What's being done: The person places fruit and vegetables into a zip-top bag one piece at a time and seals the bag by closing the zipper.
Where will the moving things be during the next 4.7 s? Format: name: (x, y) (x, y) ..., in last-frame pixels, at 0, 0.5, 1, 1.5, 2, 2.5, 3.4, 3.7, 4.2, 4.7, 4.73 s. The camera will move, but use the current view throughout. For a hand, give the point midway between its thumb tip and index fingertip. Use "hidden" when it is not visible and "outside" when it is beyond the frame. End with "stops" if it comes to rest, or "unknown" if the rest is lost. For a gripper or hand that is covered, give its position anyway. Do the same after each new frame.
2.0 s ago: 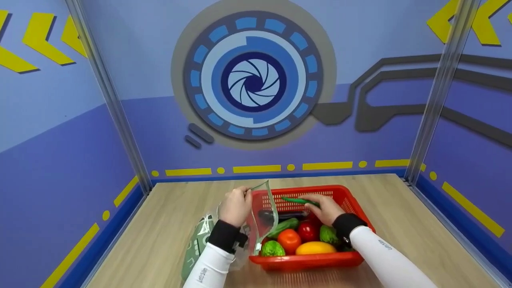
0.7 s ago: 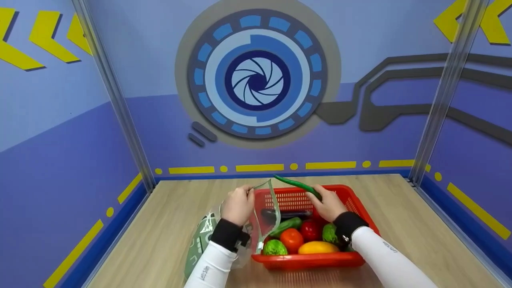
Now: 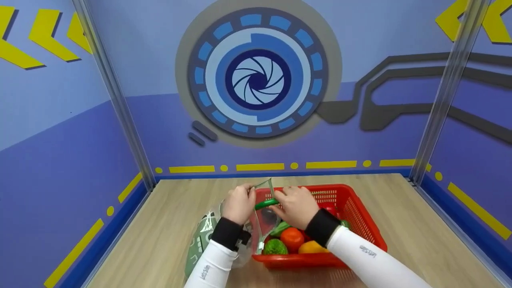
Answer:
red bell pepper: (328, 210) (328, 210) (328, 210) (328, 210) (328, 210) (328, 210) (321, 212) (320, 212) (318, 203) (307, 188) (305, 187)
right hand: (277, 207) (259, 215) (251, 216) (258, 204) (289, 187) (317, 198) (321, 210) (322, 211) (318, 203) (303, 187) (301, 186)

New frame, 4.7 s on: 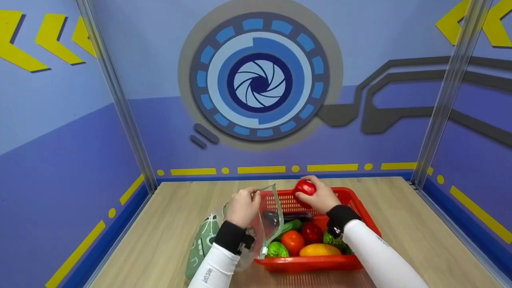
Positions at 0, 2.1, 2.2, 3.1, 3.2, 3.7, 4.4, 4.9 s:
right hand: (302, 189) (244, 205) (244, 203) unknown

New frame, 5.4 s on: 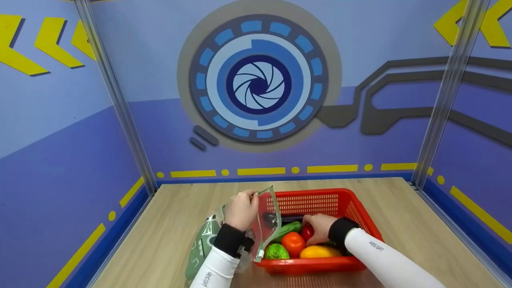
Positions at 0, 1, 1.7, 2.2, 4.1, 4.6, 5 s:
round dark red fruit: (310, 232) (308, 218) (294, 198) (276, 203) hidden hidden hidden
right hand: (307, 238) (306, 223) (288, 201) (269, 206) (251, 214) (271, 210) (289, 207)

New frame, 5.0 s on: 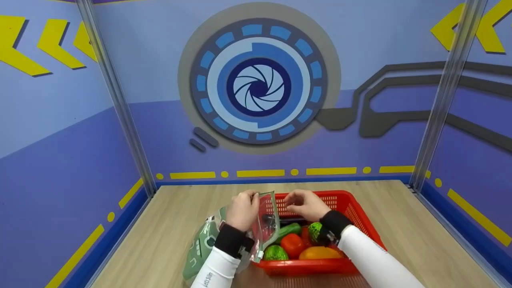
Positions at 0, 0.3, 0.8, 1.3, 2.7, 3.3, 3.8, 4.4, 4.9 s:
bumpy round green vegetable: (318, 233) (318, 233) (318, 233) (316, 231) (289, 195) (260, 212) hidden hidden hidden
left hand: (262, 196) (262, 197) (261, 197) (262, 197) (261, 197) (260, 195) (260, 196) (257, 195) (249, 189)
right hand: (288, 208) (305, 213) (310, 224) (312, 235) (282, 194) (254, 212) (244, 212) (250, 219) (271, 230)

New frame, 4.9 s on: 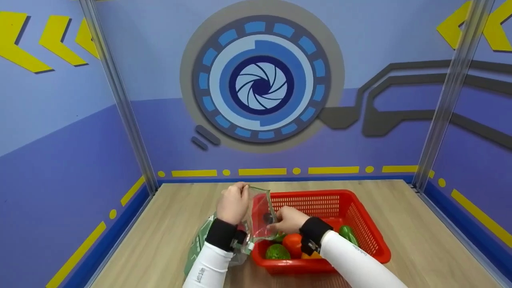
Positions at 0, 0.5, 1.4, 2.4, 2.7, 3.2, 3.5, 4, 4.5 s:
clear zip-top bag with green print: (232, 230) (219, 219) (237, 226) (238, 232) stops
dark purple eggplant: (270, 218) (270, 218) (270, 218) (286, 216) (287, 216) (290, 216) (290, 215) (290, 205) (292, 177)
left hand: (251, 188) (212, 170) (255, 189) (260, 193) stops
right hand: (273, 229) (247, 195) (281, 199) (291, 219) (294, 226) (297, 226) (296, 215) (293, 210) (296, 194)

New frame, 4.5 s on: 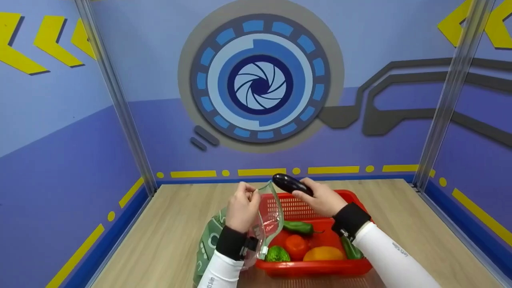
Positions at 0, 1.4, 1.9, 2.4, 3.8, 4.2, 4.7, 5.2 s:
short green cucumber: (298, 227) (298, 227) (298, 227) (298, 227) (298, 227) (298, 225) (299, 216) (304, 197)

